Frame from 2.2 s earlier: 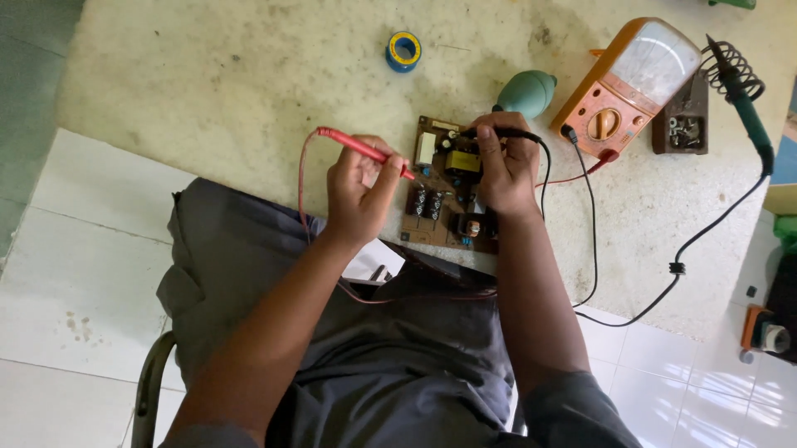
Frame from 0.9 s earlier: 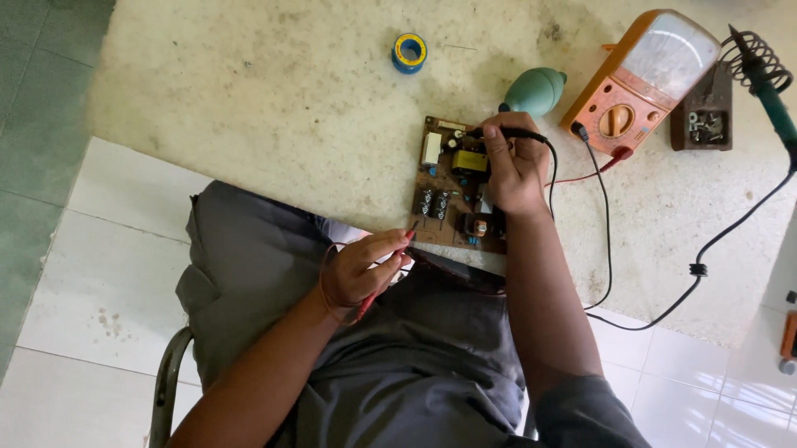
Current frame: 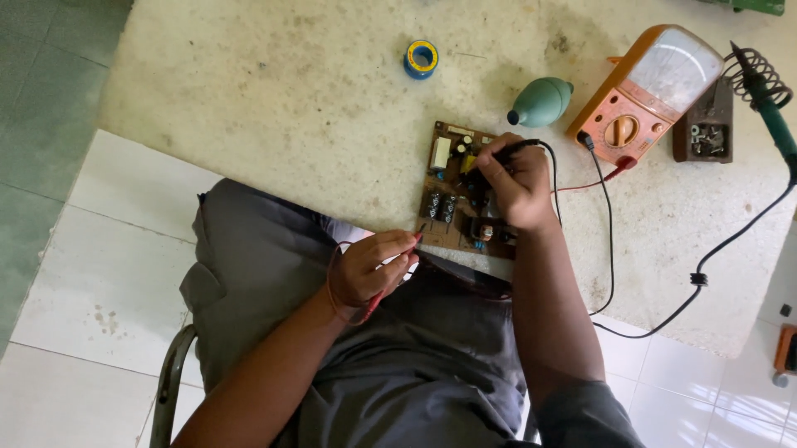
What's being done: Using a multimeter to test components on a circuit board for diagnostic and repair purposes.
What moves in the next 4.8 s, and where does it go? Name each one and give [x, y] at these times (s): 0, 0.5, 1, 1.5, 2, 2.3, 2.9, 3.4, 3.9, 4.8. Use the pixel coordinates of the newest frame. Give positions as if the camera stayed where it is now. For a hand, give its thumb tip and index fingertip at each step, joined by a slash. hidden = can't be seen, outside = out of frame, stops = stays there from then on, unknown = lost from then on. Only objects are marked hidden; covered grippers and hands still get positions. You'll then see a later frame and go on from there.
black multimeter probe: [496, 158] [491, 159] [488, 159] [590, 175] [584, 211] [580, 208] stops
right hand: [480, 155]/[476, 166] [469, 162]/[472, 172] [471, 161]/[472, 174] [590, 165]/[580, 169] [563, 206]/[575, 215] [560, 205]/[568, 208] [559, 203]/[565, 206] [564, 206]/[571, 208] [558, 202]/[564, 206] [557, 200]/[563, 205]

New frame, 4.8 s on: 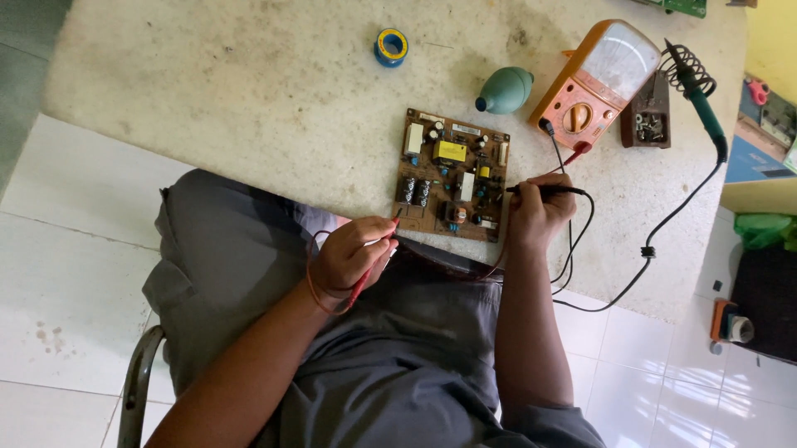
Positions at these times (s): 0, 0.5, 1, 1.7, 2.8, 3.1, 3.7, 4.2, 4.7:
red multimeter probe: [372, 260] [372, 262] [366, 217] [401, 157] [410, 167] [407, 166] [408, 167] [404, 163] [422, 179]
left hand: [394, 242]/[390, 243] [395, 241]/[390, 243] [394, 204]/[378, 193] [430, 158]/[409, 150] [431, 165]/[416, 164] [429, 164]/[412, 163] [431, 164]/[413, 165] [429, 164]/[411, 163] [441, 180]/[429, 180]

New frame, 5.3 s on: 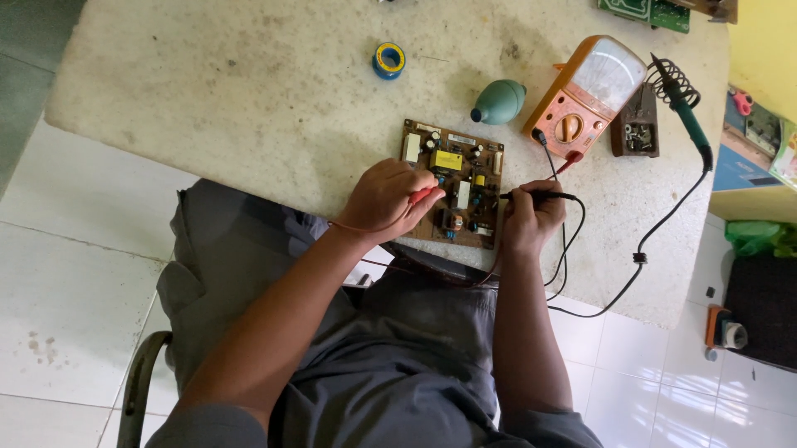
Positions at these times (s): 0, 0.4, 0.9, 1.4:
right hand: [518, 190]/[524, 191] [517, 181]/[529, 185] [510, 174]/[520, 178] [508, 175]/[518, 178]

